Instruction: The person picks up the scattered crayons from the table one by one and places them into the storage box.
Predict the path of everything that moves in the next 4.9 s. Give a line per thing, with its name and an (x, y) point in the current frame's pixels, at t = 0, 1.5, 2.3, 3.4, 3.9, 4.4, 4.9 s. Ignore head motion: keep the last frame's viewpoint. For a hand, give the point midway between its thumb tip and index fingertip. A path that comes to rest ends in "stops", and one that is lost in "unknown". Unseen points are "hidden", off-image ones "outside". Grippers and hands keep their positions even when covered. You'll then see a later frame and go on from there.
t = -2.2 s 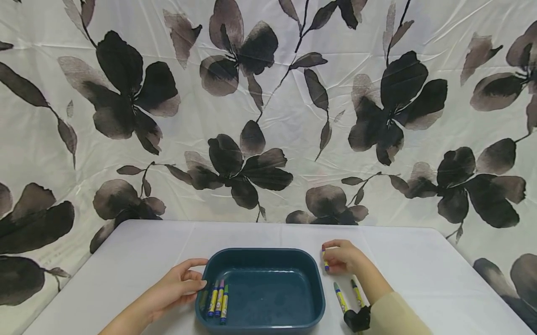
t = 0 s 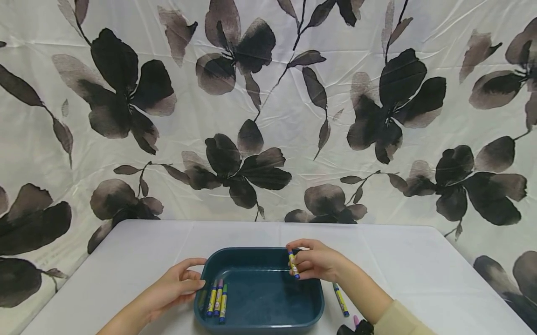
red crayon with yellow wrapper: (294, 264) (264, 291) (229, 299) stops
right hand: (281, 252) (253, 280) (252, 274) (275, 251) (290, 248) (301, 249) (313, 250)

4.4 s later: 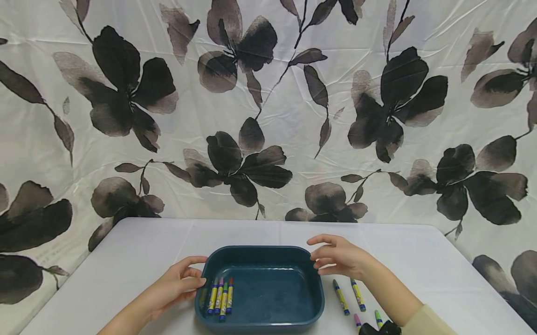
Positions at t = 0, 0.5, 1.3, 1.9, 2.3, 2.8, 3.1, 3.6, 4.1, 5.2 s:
right hand: (302, 247) (313, 248) (335, 248) (347, 255) (352, 263) (359, 269) (364, 275) (365, 280) (363, 284) (358, 279)

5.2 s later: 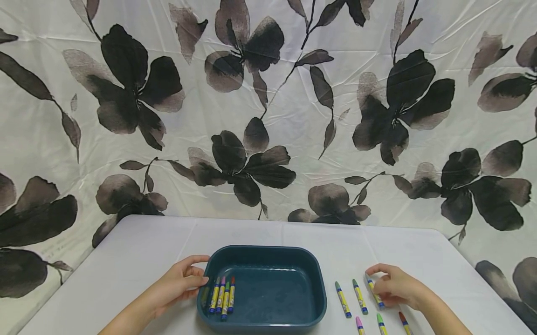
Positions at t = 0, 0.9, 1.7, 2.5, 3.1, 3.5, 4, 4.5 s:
gray-blue crayon with yellow wrapper: (375, 291) (359, 274) (343, 267) (316, 267) (297, 269) (288, 273) (277, 282) (268, 286)
right hand: (361, 281) (346, 264) (330, 257) (304, 255) (285, 257) (276, 262) (265, 270) (258, 275)

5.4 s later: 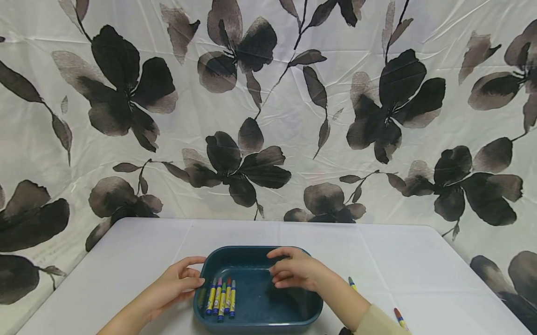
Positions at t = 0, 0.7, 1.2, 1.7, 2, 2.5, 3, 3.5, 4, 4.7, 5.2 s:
right hand: (262, 261) (278, 250) (294, 248) (309, 249) (316, 250) (327, 253) (337, 264) (346, 275) (346, 280) (339, 285) (340, 281)

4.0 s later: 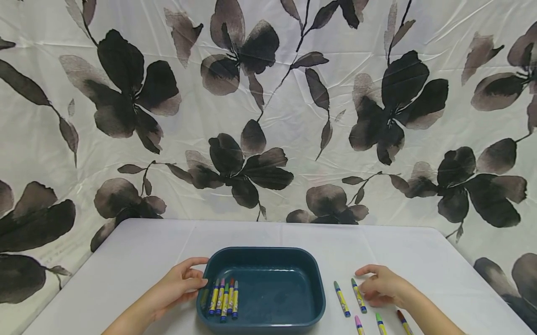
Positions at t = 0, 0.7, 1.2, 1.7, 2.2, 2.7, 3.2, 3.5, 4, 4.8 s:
dark green crayon with yellow wrapper: (358, 296) (359, 295) (358, 293) (349, 280) (342, 274) (334, 270) (316, 266) (301, 268) (283, 275) (263, 289)
right hand: (349, 282) (342, 286) (342, 282) (337, 271) (328, 261) (320, 257) (303, 253) (289, 255) (270, 263) (252, 277)

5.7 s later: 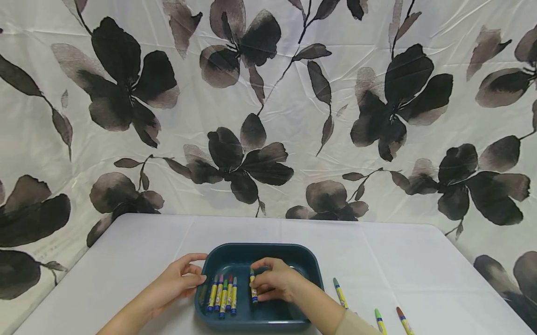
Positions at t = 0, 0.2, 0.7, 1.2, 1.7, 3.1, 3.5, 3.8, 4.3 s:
dark green crayon with yellow wrapper: (253, 286) (252, 286) (239, 298) stops
teal-green crayon with yellow wrapper: (341, 294) (341, 294) (341, 294) (341, 294) (341, 294) (343, 295) (343, 293) (342, 288) (342, 274)
right hand: (243, 274) (241, 274) (242, 273) (269, 253) (312, 253) (327, 284) (328, 282) (328, 276) (328, 263)

